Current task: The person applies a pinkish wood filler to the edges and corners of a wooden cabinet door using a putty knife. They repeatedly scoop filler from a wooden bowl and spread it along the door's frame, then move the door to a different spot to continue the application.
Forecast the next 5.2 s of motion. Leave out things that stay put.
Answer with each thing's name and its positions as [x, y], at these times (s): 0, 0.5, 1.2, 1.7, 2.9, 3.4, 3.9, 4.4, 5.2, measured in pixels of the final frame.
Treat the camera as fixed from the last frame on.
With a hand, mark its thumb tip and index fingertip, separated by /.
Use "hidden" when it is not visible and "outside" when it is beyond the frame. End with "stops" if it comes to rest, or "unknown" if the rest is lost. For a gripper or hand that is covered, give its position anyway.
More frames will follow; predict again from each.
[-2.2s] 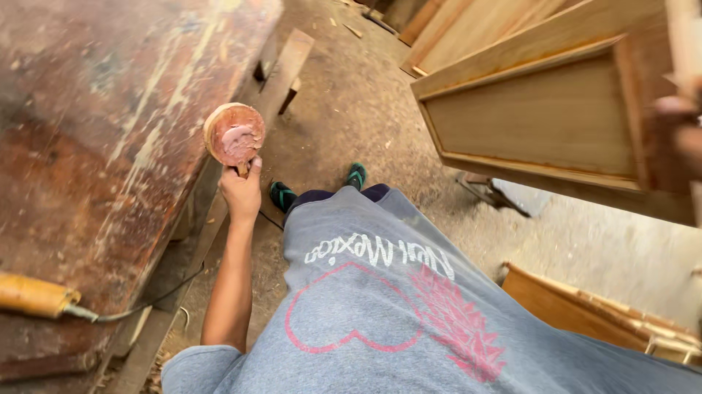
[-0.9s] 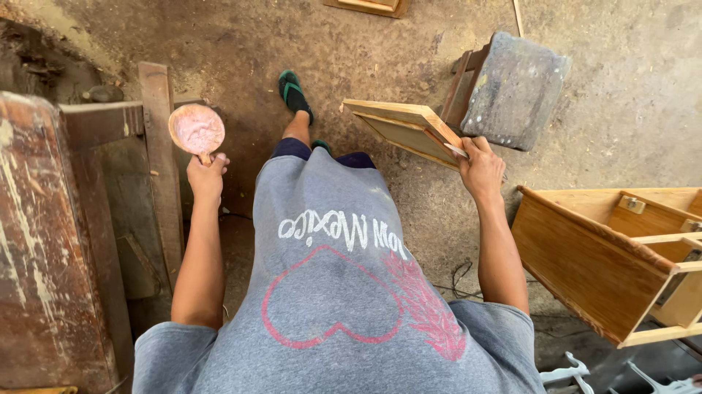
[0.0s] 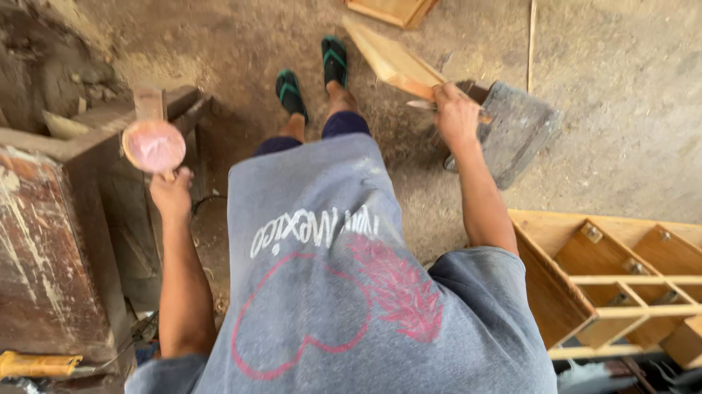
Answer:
wooden bowl with handle holding pink filler: [154, 146] [183, 162] [196, 193] [201, 181] [236, 56] [239, 99] [233, 114] [230, 95] [261, 114]
putty knife with dark handle: [428, 106] hidden hidden hidden [366, 64] [305, 146] [280, 159] [411, 9] hidden
small framed wooden cabinet door: [404, 68] [396, 17] outside outside stops
left hand: [186, 170]/[178, 167] [215, 184]/[209, 183] [228, 210]/[223, 210] [233, 198]/[227, 199] [267, 105]/[262, 100] [272, 148]/[259, 130] [268, 163]/[262, 150] [272, 136]/[266, 128] [304, 136]/[298, 140]
right hand: [441, 107]/[435, 92] [414, 12]/outside outside outside [366, 70]/[360, 54] [319, 153]/[310, 140] [299, 168]/[289, 156] [425, 30]/[423, 13] outside

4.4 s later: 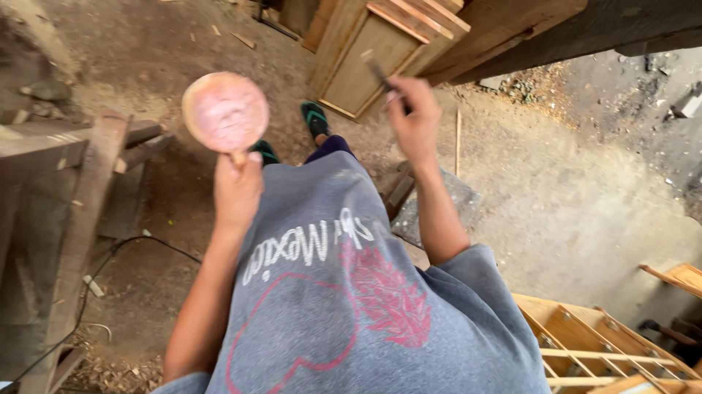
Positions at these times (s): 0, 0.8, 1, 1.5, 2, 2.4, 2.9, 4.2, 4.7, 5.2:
wooden bowl with handle holding pink filler: [226, 112] [248, 135] [250, 131] [251, 132] [261, 123] [265, 113] [268, 115] [273, 31] outside outside
putty knife with dark handle: [384, 79] hidden hidden hidden hidden hidden hidden [423, 37] outside outside
left hand: [255, 153]/[250, 146] [283, 160]/[276, 163] [286, 157]/[278, 161] [286, 157]/[278, 161] [296, 149]/[288, 152] [298, 139]/[290, 143] [300, 141]/[292, 142] [302, 74]/[295, 78] outside outside
right hand: [392, 95]/[393, 83] [464, 14]/[462, 3] [469, 21]/[458, 11] [470, 16]/[463, 4] [467, 18]/[460, 8] [464, 21]/[458, 10] [456, 27]/[449, 27] [425, 41]/[423, 32] [399, 8]/outside outside

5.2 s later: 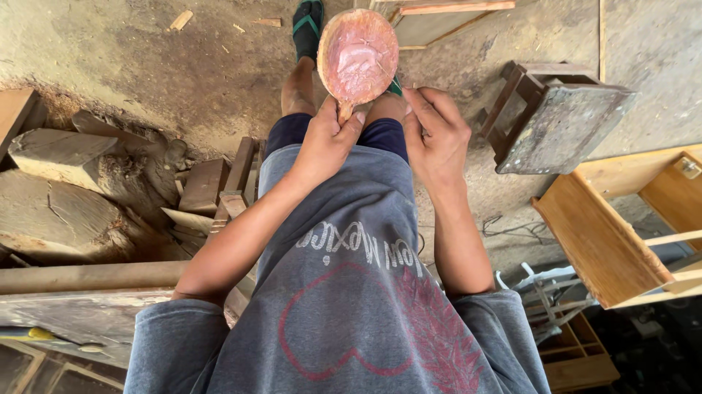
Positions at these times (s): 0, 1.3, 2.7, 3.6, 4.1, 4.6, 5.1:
wooden bowl with handle holding pink filler: [358, 56] [283, 48] [280, 47] [274, 47] [268, 44] [259, 47] [282, 32]
putty knife with dark handle: [408, 101] [420, 16] [415, 22] hidden hidden hidden [486, 93]
left hand: [361, 111]/[356, 94] [299, 95]/[294, 94] [297, 92]/[293, 85] [293, 93]/[289, 90] [287, 93]/[283, 90] [278, 98]/[272, 96] [296, 90]/[286, 86]
right hand: [413, 107]/[408, 86] [430, 42]/[425, 19] [434, 31]/[427, 8] [424, 8]/outside outside outside [487, 100]/[493, 83]

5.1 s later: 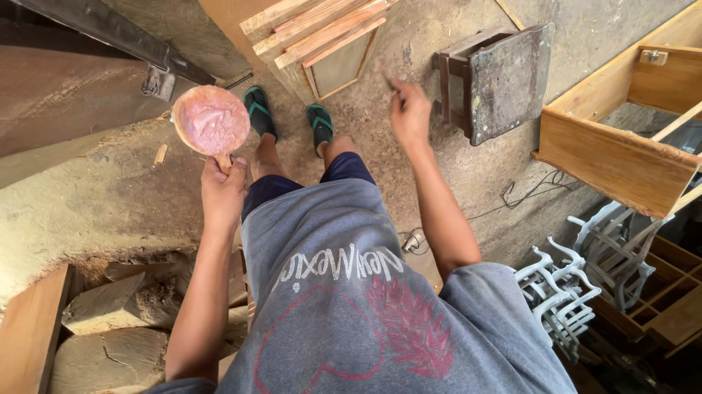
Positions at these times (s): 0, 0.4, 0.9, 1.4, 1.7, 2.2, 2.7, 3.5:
wooden bowl with handle holding pink filler: [212, 120] [244, 118] [230, 104] [218, 103] [220, 102] [325, 86] [401, 155] [517, 265]
putty knife with dark handle: [393, 88] [397, 59] [402, 26] [405, 17] [405, 25] [366, 123] [427, 196] [511, 288]
left hand: [241, 156]/[234, 156] [266, 154]/[262, 157] [254, 141]/[249, 142] [244, 140]/[238, 140] [244, 142]/[238, 141] [333, 131]/[328, 133] [397, 185]/[392, 187] [499, 280]/[488, 282]
right hand: [397, 92]/[392, 78] [405, 25]/[403, 11] [410, 41]/[402, 25] [411, 29]/[401, 10] [409, 29]/[398, 13] [368, 144]/[368, 127] [426, 213]/[431, 198] [499, 292]/[517, 292]

